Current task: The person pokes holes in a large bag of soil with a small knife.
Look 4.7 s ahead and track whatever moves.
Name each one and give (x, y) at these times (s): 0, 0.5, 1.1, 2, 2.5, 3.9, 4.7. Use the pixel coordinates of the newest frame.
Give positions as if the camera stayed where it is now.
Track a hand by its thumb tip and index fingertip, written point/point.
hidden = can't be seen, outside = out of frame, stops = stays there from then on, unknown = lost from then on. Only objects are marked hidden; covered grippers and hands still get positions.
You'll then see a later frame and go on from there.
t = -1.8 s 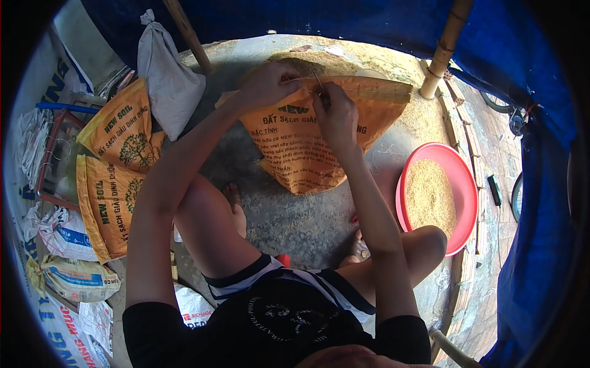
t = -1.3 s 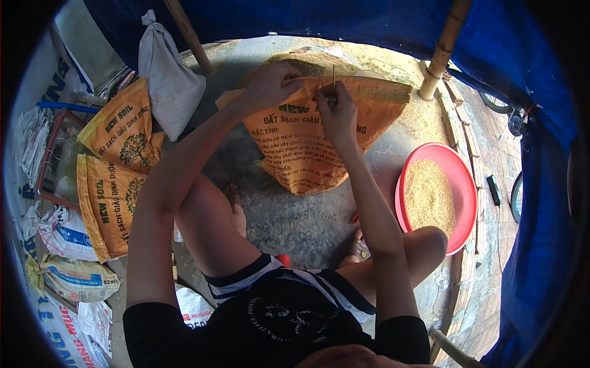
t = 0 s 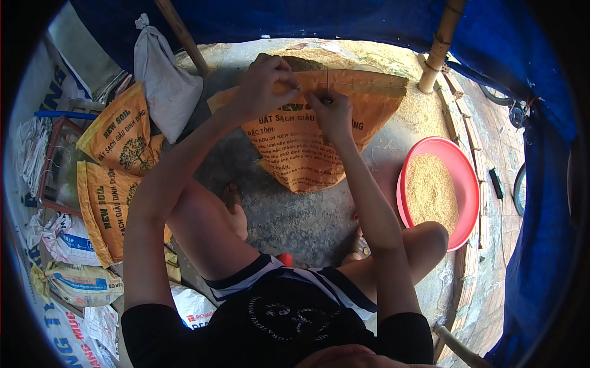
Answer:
wooden-handled awl: (326, 98) (322, 100) (322, 114) (324, 116) (317, 103) (272, 115) (402, 92)
white thread: (302, 90) (302, 94) (309, 91) (300, 89) (290, 96) (259, 72) (263, 80)
left hand: (295, 92)/(293, 85) (296, 96)/(293, 91) (298, 100)/(302, 92) (288, 92)/(287, 87) (277, 95)/(278, 99) (238, 47)/(242, 64) (251, 76)/(254, 83)
right hand: (309, 96)/(311, 98) (313, 101)/(318, 103) (310, 93)/(307, 96) (308, 92)/(305, 92) (301, 96)/(302, 82) (271, 120)/(266, 107) (390, 76)/(410, 67)

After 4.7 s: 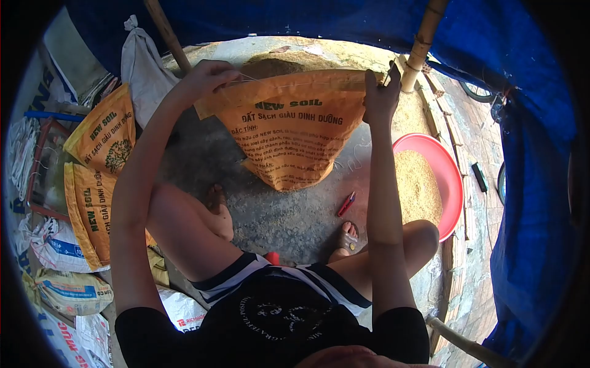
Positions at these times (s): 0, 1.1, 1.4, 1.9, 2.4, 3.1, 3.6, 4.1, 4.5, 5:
wooden-handled awl: (382, 87) (369, 106) (371, 110) (364, 95) (287, 106) (267, 113) (269, 113) (272, 110) (270, 115) (270, 126)
white thread: (249, 78) (245, 80) (226, 74) (212, 84) hidden hidden hidden hidden hidden hidden
left hand: (238, 74)/(240, 81) (224, 84)/(224, 83) (207, 63)/(205, 64) (195, 83)/(189, 78) (255, 80)/(249, 70) (246, 90)/(249, 81) (253, 90)/(257, 80) (263, 91)/(266, 84) (273, 92)/(273, 83) (274, 55)/(287, 90)
right hand: (370, 73)/(389, 64) (379, 77)/(377, 82) (384, 79)/(385, 79) (375, 74)/(391, 70) (278, 109)/(274, 93) (258, 113)/(256, 104) (259, 111)/(256, 105) (264, 113)/(261, 118) (263, 106)/(261, 110) (259, 128)/(255, 127)

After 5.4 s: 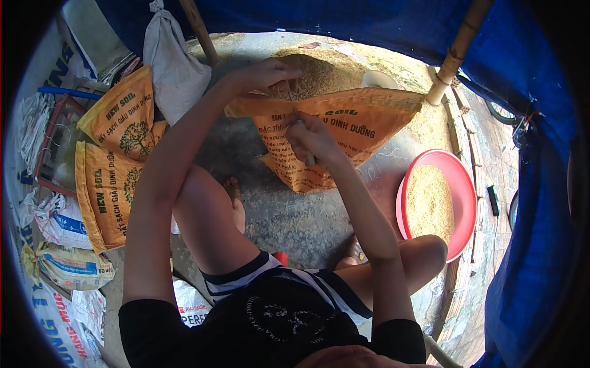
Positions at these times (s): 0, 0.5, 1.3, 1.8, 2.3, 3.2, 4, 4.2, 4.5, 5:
wooden-handled awl: (302, 129) (299, 127) (303, 124) (304, 120) (304, 126) (306, 118) (315, 111) (311, 111) (302, 122) (306, 115)
left hand: (303, 76)/(292, 89) (280, 90)/(281, 90) (290, 89)/(290, 86) (285, 83)/(286, 84) (295, 99)/(293, 88) (298, 83)/(297, 73) (301, 81)/(302, 71) (301, 83)/(300, 71) (303, 85)/(293, 77) (309, 78)/(299, 72)
right hand: (290, 131)/(284, 127) (287, 127)/(283, 121) (295, 127)/(292, 126) (297, 124)/(290, 120) (295, 115)/(290, 113) (308, 104)/(295, 109) (304, 110)/(300, 116) (305, 112)/(305, 116) (299, 113)/(292, 123) (303, 112)/(305, 120)

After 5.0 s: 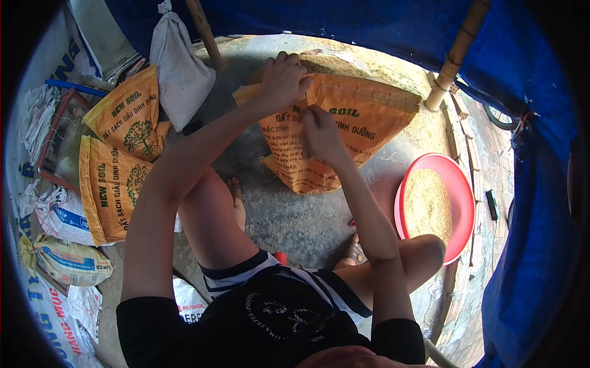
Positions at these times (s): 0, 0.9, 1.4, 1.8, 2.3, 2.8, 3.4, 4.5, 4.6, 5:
wooden-handled awl: (308, 114) (313, 106) (318, 105) (309, 126) (312, 127) (315, 120) (322, 116) (325, 107) (323, 108) (320, 108)
left hand: (311, 80)/(301, 75) (294, 86)/(293, 75) (304, 83)/(304, 78) (304, 96)/(304, 86) (300, 94)/(299, 84) (292, 83)/(295, 73) (289, 82)/(295, 76) (286, 85)/(280, 81) (283, 88)/(279, 82) (298, 98)/(286, 89)
right hand: (305, 111)/(307, 119) (309, 105)/(299, 114) (317, 108)/(307, 118) (314, 107)/(303, 110) (309, 115)/(311, 93) (312, 115)/(305, 99) (308, 122)/(306, 110) (317, 108)/(321, 106) (314, 106)/(318, 106) (309, 106)/(312, 107)

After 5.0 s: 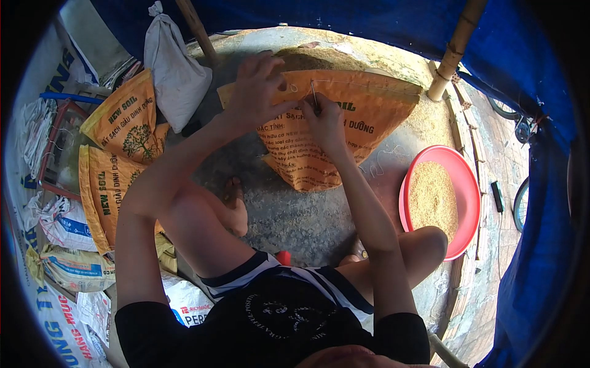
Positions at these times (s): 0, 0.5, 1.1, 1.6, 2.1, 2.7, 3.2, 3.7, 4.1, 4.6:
wooden-handled awl: (316, 106) (322, 103) (311, 119) (312, 120) (313, 119) (314, 119) (313, 122) (313, 118) (304, 111) (282, 128)
white thread: (295, 88) (302, 107) (294, 101) (292, 98) (295, 98) (299, 99) (294, 100) (288, 102) (288, 99) (292, 105)
left hand: (292, 96)/(279, 88) (295, 102)/(292, 97) (291, 110)/(286, 107) (287, 100)/(285, 94) (282, 93)/(281, 91) (291, 106)/(290, 93) (280, 101)/(283, 96) (278, 98)/(277, 95) (276, 92)/(279, 88) (311, 63)/(304, 83)
right hand: (304, 104)/(308, 105) (309, 101)/(310, 100) (297, 98)/(294, 107) (301, 98)/(297, 103) (298, 99)/(296, 107) (297, 101)/(297, 109) (300, 98)/(300, 106) (296, 101)/(297, 110) (289, 105)/(293, 94) (278, 124)/(273, 116)

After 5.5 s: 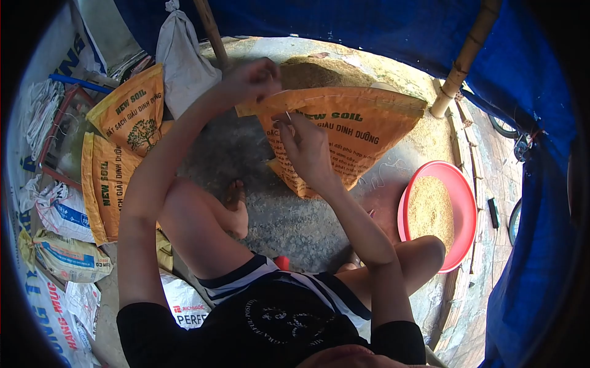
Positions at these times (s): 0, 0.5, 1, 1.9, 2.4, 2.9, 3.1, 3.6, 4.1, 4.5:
wooden-handled awl: (291, 128) (361, 104) (377, 97) (343, 115) (303, 136) (291, 123) (292, 123) (293, 123) (293, 136) (296, 142)
white thread: (288, 107) (295, 105) (284, 95) (258, 74) hidden hidden hidden hidden (285, 100) (301, 105)
left hand: (278, 88)/(281, 85) (286, 109)/(286, 107) (277, 106)/(275, 102) (235, 53)/(236, 43) (283, 99)/(279, 88) (275, 97)/(277, 86) (275, 98)/(278, 87) (280, 97)/(286, 85) (294, 69)/(304, 66) (322, 89)/(308, 110)
right hand: (283, 127)/(282, 118) (352, 101)/(363, 80) (366, 94)/(371, 97) (334, 108)/(340, 93) (293, 139)/(293, 123) (285, 124)/(284, 114) (285, 124)/(285, 113) (292, 115)/(282, 113) (285, 127)/(281, 124) (288, 136)/(283, 134)

